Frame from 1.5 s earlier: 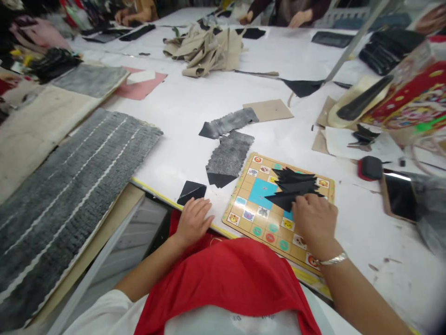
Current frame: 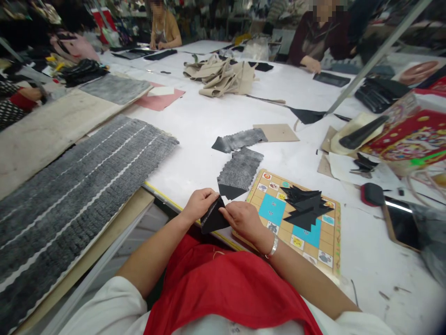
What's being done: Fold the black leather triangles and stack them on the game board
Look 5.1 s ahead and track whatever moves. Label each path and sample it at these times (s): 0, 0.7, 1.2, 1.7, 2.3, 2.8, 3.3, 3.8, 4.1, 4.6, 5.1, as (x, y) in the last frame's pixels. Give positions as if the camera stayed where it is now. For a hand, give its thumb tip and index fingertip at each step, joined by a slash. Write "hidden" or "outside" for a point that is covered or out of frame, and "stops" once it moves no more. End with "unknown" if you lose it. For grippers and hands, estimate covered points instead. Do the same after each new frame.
black leather triangle: (217, 219) (223, 205) (228, 214) (233, 216) (234, 211) (240, 224) (237, 229) (254, 220) (260, 227) (262, 228) (271, 234)
black leather triangle: (210, 210) (214, 198) (216, 206) (223, 202) (228, 205) (211, 198) (192, 191) (173, 185) (215, 193) (226, 203) (224, 203)
left hand: (220, 194)/(217, 202) (217, 183)/(214, 193) (211, 186)/(209, 185) (229, 205)/(232, 193) (232, 210)/(229, 210) (234, 221)/(228, 222) (230, 233)/(227, 233) (172, 185)/(168, 179) (213, 201)/(220, 191) (232, 211)/(228, 198) (258, 240)/(264, 233)
right hand: (222, 209)/(229, 217) (226, 222)/(220, 212) (230, 206)/(235, 218) (236, 206)/(235, 216) (239, 206)/(237, 206) (239, 222)/(237, 226) (238, 228)/(235, 232) (270, 222)/(273, 228) (279, 229)/(278, 235) (283, 231)/(283, 238) (300, 230)/(285, 232)

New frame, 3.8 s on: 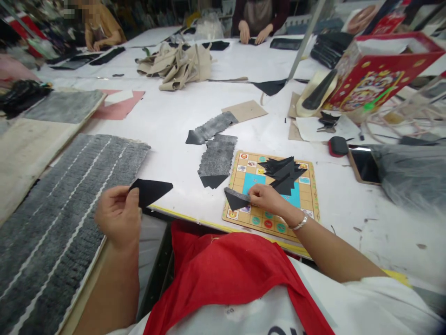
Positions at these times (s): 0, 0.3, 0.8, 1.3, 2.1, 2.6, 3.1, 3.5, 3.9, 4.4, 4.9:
black leather triangle: (236, 200) (243, 205) (244, 206) (253, 209) (248, 209) (247, 209) (246, 210) (246, 210) (246, 209) (250, 211) (252, 212)
black leather triangle: (148, 191) (197, 186) (210, 192) stops
left hand: (142, 192)/(136, 187) (196, 195)/(200, 183) (215, 199)/(209, 188) (245, 217)/(249, 210) (249, 218)/(244, 206) (249, 219)/(243, 206) (248, 216)/(242, 198) (247, 215)/(240, 198) (249, 214)/(244, 198) (252, 220)/(249, 201) (245, 214)/(253, 203)
right hand: (252, 198)/(255, 203) (261, 201)/(262, 207) (264, 202)/(265, 209) (277, 197)/(267, 203) (247, 203)/(252, 201) (249, 205)/(244, 201) (248, 208)/(244, 201) (247, 211)/(244, 201) (249, 209)/(245, 201) (264, 217)/(257, 208) (267, 220)/(259, 210)

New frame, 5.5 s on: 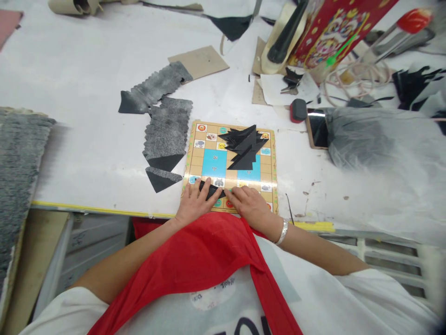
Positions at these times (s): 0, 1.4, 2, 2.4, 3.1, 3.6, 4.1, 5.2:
black leather triangle: (211, 191) (247, 144) stops
black leather triangle: (161, 179) (162, 178) (205, 189) (202, 192) (200, 193) (200, 193) (205, 192) (208, 192)
left hand: (210, 200)/(223, 189) (169, 194)/(167, 186) (208, 204)/(206, 200) (195, 197)/(195, 189) (192, 194)/(192, 185) (192, 195)/(184, 181) (202, 198)/(199, 185) (205, 203)/(218, 192)
right hand: (235, 201)/(225, 192) (248, 152)/(243, 147) (202, 173)/(208, 178) (201, 185)/(205, 181) (204, 192)/(198, 186) (203, 194)/(198, 187) (217, 197)/(209, 190) (231, 199)/(221, 190)

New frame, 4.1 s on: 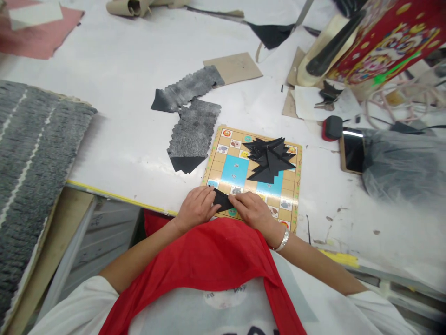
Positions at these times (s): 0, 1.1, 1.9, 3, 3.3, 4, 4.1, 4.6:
black leather triangle: (222, 199) (224, 199) (224, 201) (276, 153) (268, 157) stops
black leather triangle: hidden hidden hidden (187, 163) (189, 163) (115, 151) (172, 163) (216, 192)
left hand: (218, 205)/(217, 192) (220, 210)/(235, 202) (222, 210)/(235, 202) (187, 179)/(186, 169) (187, 172)/(188, 170) (136, 163)/(139, 158) (175, 183)/(178, 178) (215, 202)/(215, 191)
right hand: (234, 207)/(227, 199) (248, 211)/(239, 200) (259, 214)/(249, 207) (287, 164)/(281, 160) (223, 179)/(217, 173) (192, 161)/(193, 169) (202, 156)/(200, 171) (219, 192)/(223, 188)

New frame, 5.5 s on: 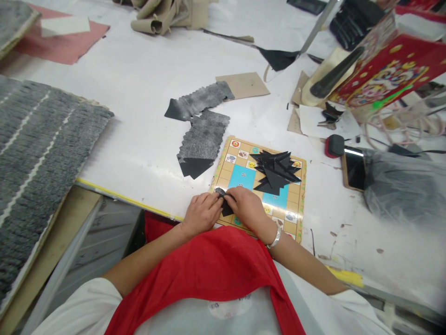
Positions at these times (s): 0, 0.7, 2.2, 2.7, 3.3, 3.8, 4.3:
black leather triangle: (224, 201) (224, 203) (227, 208) (230, 209) (231, 211) (229, 208) (230, 207)
left hand: (221, 209)/(223, 199) (218, 203)/(217, 199) (223, 209)/(226, 197) (230, 220)/(229, 201) (233, 222)/(235, 202) (238, 229)/(238, 207) (237, 231)/(240, 210)
right hand: (226, 196)/(228, 197) (228, 200)/(224, 196) (234, 210)/(228, 202) (242, 220)/(237, 210) (242, 222)/(238, 212) (247, 222)/(243, 214) (255, 224)/(245, 213)

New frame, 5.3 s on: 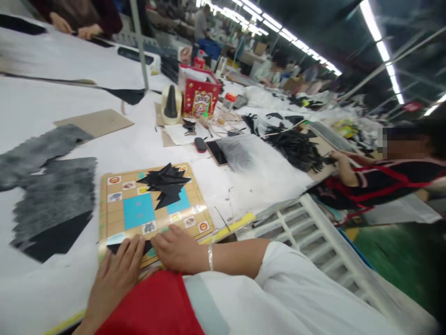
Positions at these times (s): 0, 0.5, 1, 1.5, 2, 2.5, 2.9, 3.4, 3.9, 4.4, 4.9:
black leather triangle: (132, 248) (136, 253) (173, 213) (168, 192) stops
black leather triangle: (61, 236) (61, 236) (61, 236) (61, 236) (53, 236) (90, 188) (131, 236) (133, 237) (133, 240) stops
left hand: (140, 269)/(144, 243) (128, 266)/(120, 248) (161, 211)/(161, 207) (69, 247)/(67, 244) (57, 259)/(60, 248) (64, 247)/(57, 240) (81, 256)/(76, 247) (127, 252)/(126, 241) (125, 252)/(120, 240) (122, 249)/(115, 232) (117, 249)/(104, 236)
right hand: (158, 253)/(158, 247) (167, 244)/(161, 239) (194, 207)/(186, 201) (162, 229)/(151, 228) (54, 244)/(60, 245) (97, 184)/(98, 192) (135, 247)/(140, 244) (127, 234)/(130, 226) (128, 234)/(125, 233) stops

